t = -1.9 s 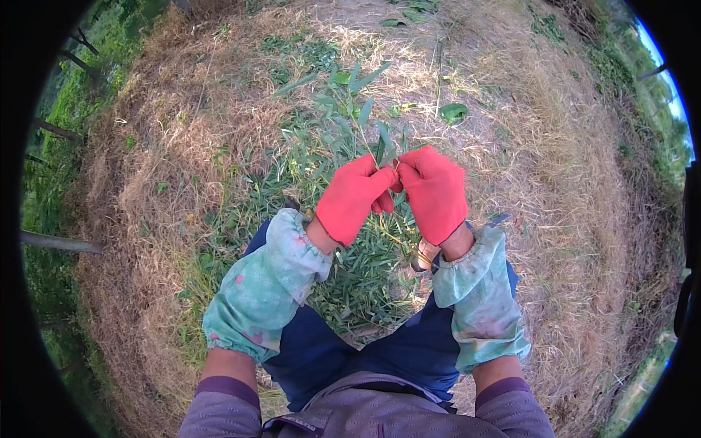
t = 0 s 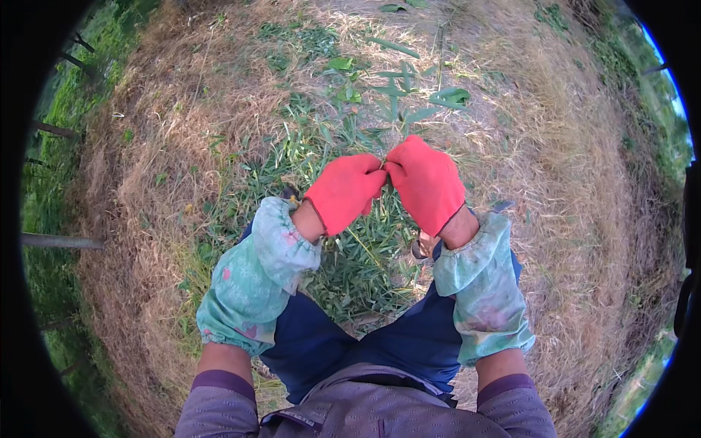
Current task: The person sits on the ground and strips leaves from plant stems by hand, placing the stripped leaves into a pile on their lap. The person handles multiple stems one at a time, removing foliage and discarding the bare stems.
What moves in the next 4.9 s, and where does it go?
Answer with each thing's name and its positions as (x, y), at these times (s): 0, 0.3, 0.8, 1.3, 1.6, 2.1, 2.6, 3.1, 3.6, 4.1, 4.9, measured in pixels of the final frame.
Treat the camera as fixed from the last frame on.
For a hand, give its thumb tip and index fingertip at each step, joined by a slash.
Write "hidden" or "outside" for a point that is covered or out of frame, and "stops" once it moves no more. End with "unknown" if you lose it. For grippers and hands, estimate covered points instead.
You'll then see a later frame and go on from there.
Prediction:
thin bamboo sprig with narrow leaves: (388, 153) (395, 151) (392, 148) (389, 147) (399, 155) (381, 153) (400, 150) (393, 152) (391, 155) (389, 150) (370, 179)
left hand: (382, 176)/(381, 184) (384, 166)/(382, 174) (380, 165)/(381, 177) (384, 170)/(380, 179) (392, 185)/(386, 193) (384, 163)/(387, 173) (392, 164)/(395, 174) (378, 167)/(381, 179) (384, 164)/(384, 178) (387, 156)/(389, 175) (365, 187)/(372, 203)
right hand: (391, 167)/(396, 162) (403, 152)/(410, 150) (397, 165)/(389, 157) (447, 142)/(449, 135) (429, 145)/(429, 124) (404, 164)/(406, 158) (413, 143)/(417, 141) (462, 121)/(463, 122) (411, 161)/(408, 155) (407, 157)/(410, 155) (419, 179)/(423, 172)

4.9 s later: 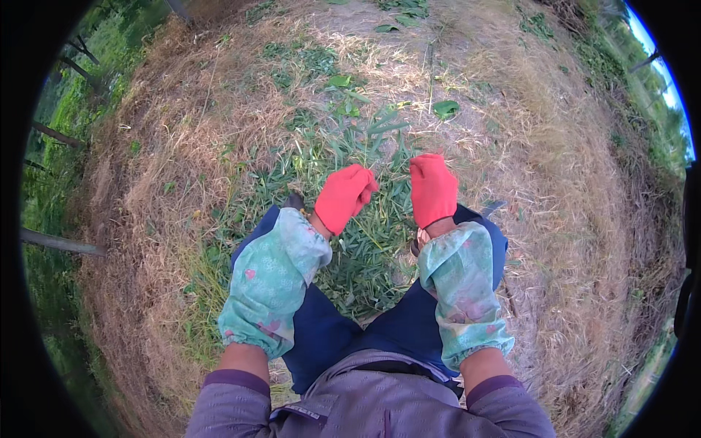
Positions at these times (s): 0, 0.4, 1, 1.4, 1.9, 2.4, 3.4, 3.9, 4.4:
thin bamboo sprig with narrow leaves: (370, 166) (374, 230) (357, 255) (358, 255) (357, 261) (356, 256) (363, 254) (351, 251) (355, 259)
left hand: (367, 172)/(373, 187) (371, 246)/(372, 252) (358, 261)/(353, 263) (356, 266)/(350, 269) (351, 265)/(354, 267) (347, 268)/(347, 258) (364, 263)/(365, 268) (354, 257)/(353, 265) (365, 263)/(361, 267)
right hand: (412, 167)/(416, 161) (381, 232)/(378, 219) (365, 264)/(363, 260) (375, 250)/(379, 249) (375, 254)/(380, 248) (373, 254)/(367, 247) (376, 253)/(375, 250) (368, 250)/(372, 241) (362, 259)/(367, 265)

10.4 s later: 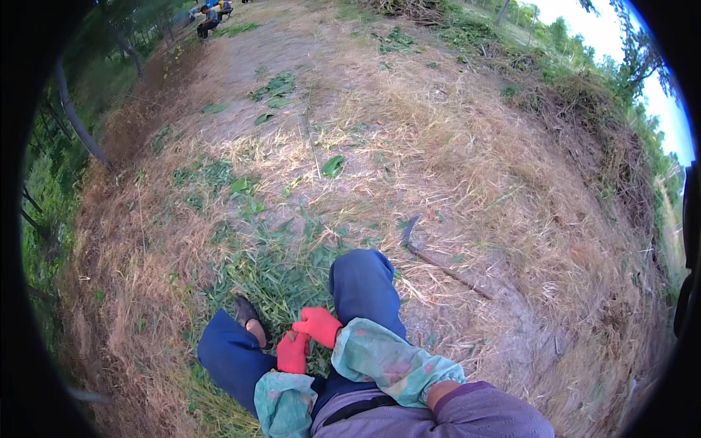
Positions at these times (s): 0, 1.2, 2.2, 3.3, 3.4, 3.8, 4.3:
thin bamboo sprig with narrow leaves: (295, 332) (294, 335) (241, 358) hidden hidden hidden hidden
long leafy bamboo stem: hidden hidden (315, 364) (283, 197) (254, 200) (208, 229) (189, 251)
left hand: (303, 333)/(305, 341) (294, 332)/(300, 341) (207, 345)/(225, 351) (276, 249)/(263, 236) (272, 245)/(261, 232) (243, 268)/(244, 263) (277, 304)/(267, 295)
right hand: (295, 326)/(304, 328) (295, 333)/(302, 330) (301, 350)/(308, 351) (299, 311)/(298, 296) (288, 326)/(284, 309) (294, 309)/(295, 293) (264, 288)/(266, 285)

